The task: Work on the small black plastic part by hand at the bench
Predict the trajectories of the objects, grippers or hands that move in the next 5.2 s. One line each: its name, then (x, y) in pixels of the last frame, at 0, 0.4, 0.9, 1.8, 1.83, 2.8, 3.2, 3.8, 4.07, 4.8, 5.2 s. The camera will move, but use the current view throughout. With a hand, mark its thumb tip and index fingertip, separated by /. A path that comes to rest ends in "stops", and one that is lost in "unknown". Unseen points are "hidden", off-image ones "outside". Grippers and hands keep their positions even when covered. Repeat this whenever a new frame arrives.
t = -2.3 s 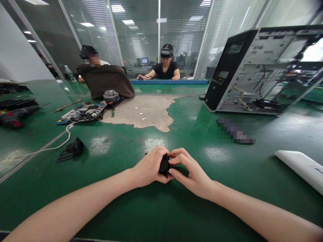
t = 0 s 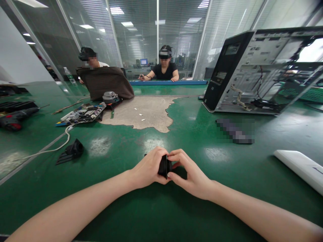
left hand: (168, 176)/(170, 156) (169, 176)/(170, 156) (169, 176)/(170, 156) (168, 176)/(170, 156) (168, 177)/(170, 156) (168, 176)/(170, 156) (169, 177)/(170, 156) (168, 178)/(169, 156) (171, 181)/(170, 157) stops
right hand: (171, 174)/(168, 163) (171, 172)/(167, 160) (171, 172)/(168, 162) (172, 175)/(167, 163) (172, 176)/(167, 164) (172, 174)/(167, 161) (171, 173)/(170, 168) (168, 169)/(170, 161) (164, 172)/(170, 164) (168, 169)/(169, 159) (169, 173)/(167, 166)

